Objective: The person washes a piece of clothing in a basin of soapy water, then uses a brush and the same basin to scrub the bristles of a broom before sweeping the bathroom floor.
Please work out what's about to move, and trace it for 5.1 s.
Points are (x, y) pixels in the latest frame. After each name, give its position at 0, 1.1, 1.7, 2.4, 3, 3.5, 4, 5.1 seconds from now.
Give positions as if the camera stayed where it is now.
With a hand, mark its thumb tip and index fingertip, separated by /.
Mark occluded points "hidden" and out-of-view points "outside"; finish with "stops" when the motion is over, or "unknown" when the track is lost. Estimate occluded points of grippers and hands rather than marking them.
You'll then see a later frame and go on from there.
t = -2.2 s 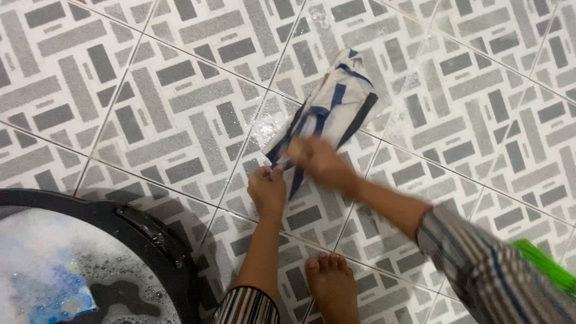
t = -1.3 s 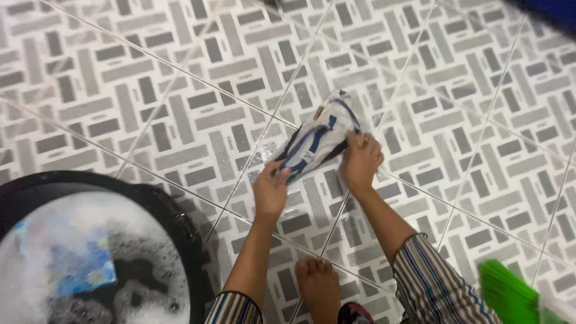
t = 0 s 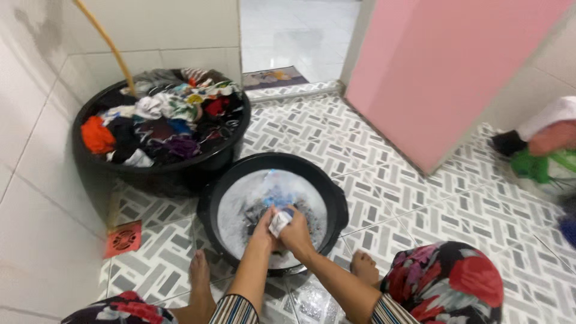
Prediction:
white cloth with navy stripes: (280, 221) (269, 233) (269, 228) (175, 125) (172, 131) stops
dark purple and black garment: (182, 146) (182, 146) (182, 146) (182, 146) (189, 138) (194, 155) (201, 128) (271, 234)
left hand: (270, 203)/(284, 208) (264, 224)/(276, 220) (283, 251)/(273, 241) (149, 125)/(169, 127) (181, 160)/(174, 154) (181, 160)/(175, 155) (205, 145)/(192, 135) (261, 232)/(261, 229)
right hand: (276, 215)/(279, 213) (274, 201)/(253, 192) (259, 209)/(260, 224) (229, 173)/(228, 175) (184, 154)/(187, 152) (195, 158)/(198, 158) (211, 110)/(209, 106) (284, 238)/(285, 233)

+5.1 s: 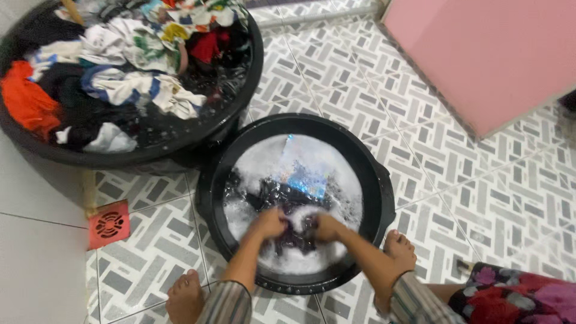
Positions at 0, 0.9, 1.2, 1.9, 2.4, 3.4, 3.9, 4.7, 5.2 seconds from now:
dark purple and black garment: (295, 230) (322, 232) (323, 223) (315, 219) (335, 208) (429, 239) outside (472, 223) (464, 222)
left hand: (281, 226)/(280, 220) (283, 205)/(271, 200) (294, 231)/(278, 223) (271, 216)/(268, 213) (317, 164)/(322, 179) (376, 186)/(372, 169) (476, 228)/(472, 213) (417, 229)/(414, 221) (430, 215)/(429, 207)
right hand: (311, 233)/(310, 225) (338, 212)/(352, 202) (302, 243)/(311, 220) (327, 223)/(331, 207) (332, 210)/(334, 194) (450, 170)/(437, 180) outside (462, 240)/(459, 238) (466, 232)/(476, 235)

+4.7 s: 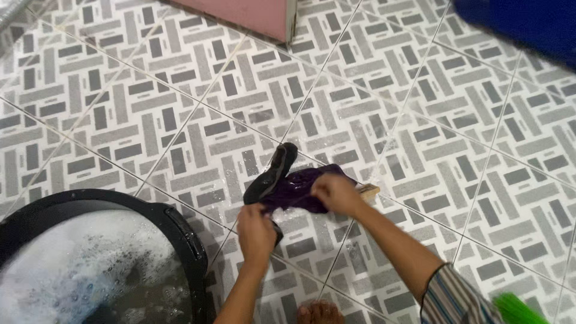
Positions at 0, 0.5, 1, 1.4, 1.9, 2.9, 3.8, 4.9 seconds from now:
dark purple and black garment: (295, 187) (296, 187) (299, 175) (299, 168) (293, 147) (318, 145) (293, 170) (293, 171)
small wooden scrub brush: (367, 192) (367, 192) (367, 192) (367, 192) (367, 192) (367, 192) (340, 140) (343, 165)
left hand: (268, 217)/(262, 208) (278, 184)/(271, 175) (268, 173)/(264, 172) (262, 162)/(265, 165) (273, 134)/(277, 143) (310, 180)/(296, 164) (270, 201)/(262, 181) (271, 201)/(259, 182)
right hand: (316, 191)/(315, 188) (322, 171)/(333, 165) (325, 143)/(326, 145) (322, 143)/(334, 124) (297, 161)/(299, 145) (315, 188)/(315, 165) (323, 134)/(331, 128) (326, 156)/(333, 152)

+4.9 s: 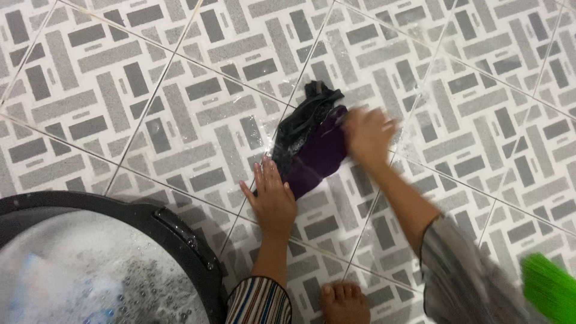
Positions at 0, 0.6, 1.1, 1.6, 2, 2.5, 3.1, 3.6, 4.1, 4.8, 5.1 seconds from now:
dark purple and black garment: (309, 144) (303, 147) (320, 123) (317, 128) (314, 133) (309, 146) (317, 159) (336, 145) (332, 146) (316, 159) (309, 163)
small wooden scrub brush: (364, 131) (325, 97) (283, 144) (296, 163) (301, 181) (321, 99) (354, 147) (312, 161) (303, 170) (383, 105) (344, 132)
left hand: (284, 182)/(268, 160) (290, 180)/(263, 159) (292, 181)/(266, 160) (289, 179)/(263, 157) (283, 187)/(260, 159) (281, 166)/(270, 162) (312, 190)/(294, 176) (311, 198)/(285, 170) (303, 194)/(279, 167) (298, 196)/(273, 168) (296, 195)/(272, 168)
right hand: (348, 121)/(355, 116) (308, 95)/(318, 80) (277, 152)/(275, 132) (284, 177)/(279, 161) (304, 162)/(307, 150) (312, 71)/(327, 61) (343, 140)/(346, 131) (322, 134)/(327, 125) (304, 149)/(307, 136) (360, 106)/(361, 93) (326, 130)/(324, 121)

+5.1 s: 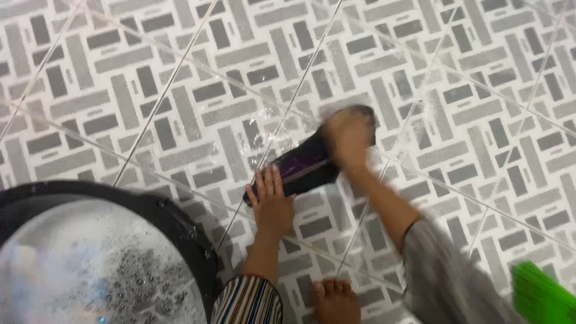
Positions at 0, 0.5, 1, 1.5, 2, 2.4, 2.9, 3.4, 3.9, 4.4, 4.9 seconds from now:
dark purple and black garment: (308, 162) (334, 146) (282, 222) (304, 295) (301, 266) outside outside stops
small wooden scrub brush: (342, 133) (402, 167) stops
green broom: (544, 293) (544, 293) (544, 293) (544, 293) (544, 293) (544, 293) (544, 293) (544, 293) outside hidden hidden
left hand: (294, 193)/(272, 166) (296, 195)/(307, 178) (236, 254)/(283, 228) outside (282, 292)/(262, 287) outside outside unknown
right hand: (324, 131)/(323, 123) (343, 178)/(332, 150) (318, 307)/(264, 274) outside/(274, 312) outside/(282, 307) outside unknown

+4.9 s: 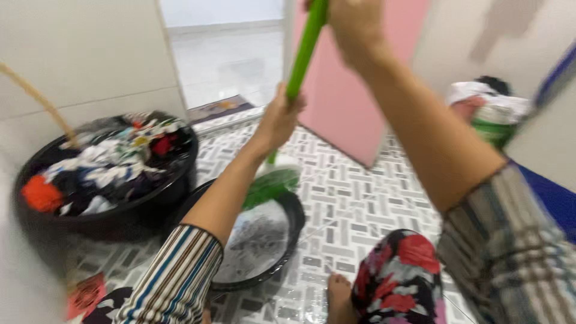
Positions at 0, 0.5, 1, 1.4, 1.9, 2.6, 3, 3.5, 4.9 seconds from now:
small wooden scrub brush: (409, 255) (409, 255) (409, 255) (409, 255) (409, 255) (409, 255) (409, 255) (409, 255) (366, 231)
green broom: (286, 112) (250, 166) (247, 169) (240, 167) (245, 165) (281, 156) (356, 130) (342, 179) (298, 223)
left hand: (300, 96)/(299, 96) (251, 189)/(247, 188) (251, 185)/(246, 180) (250, 183)/(244, 172) (253, 176)/(245, 173) (286, 165)/(278, 167) (372, 105)/(371, 103) (365, 174)/(364, 180) (306, 201)/(309, 202)
right hand: outside (241, 130)/(246, 124) (232, 127)/(233, 125) (223, 137)/(231, 130) (232, 133)/(235, 128) (288, 106)/(290, 94) (362, 106)/(363, 86) (399, 197)/(402, 192) (361, 232)/(369, 227)

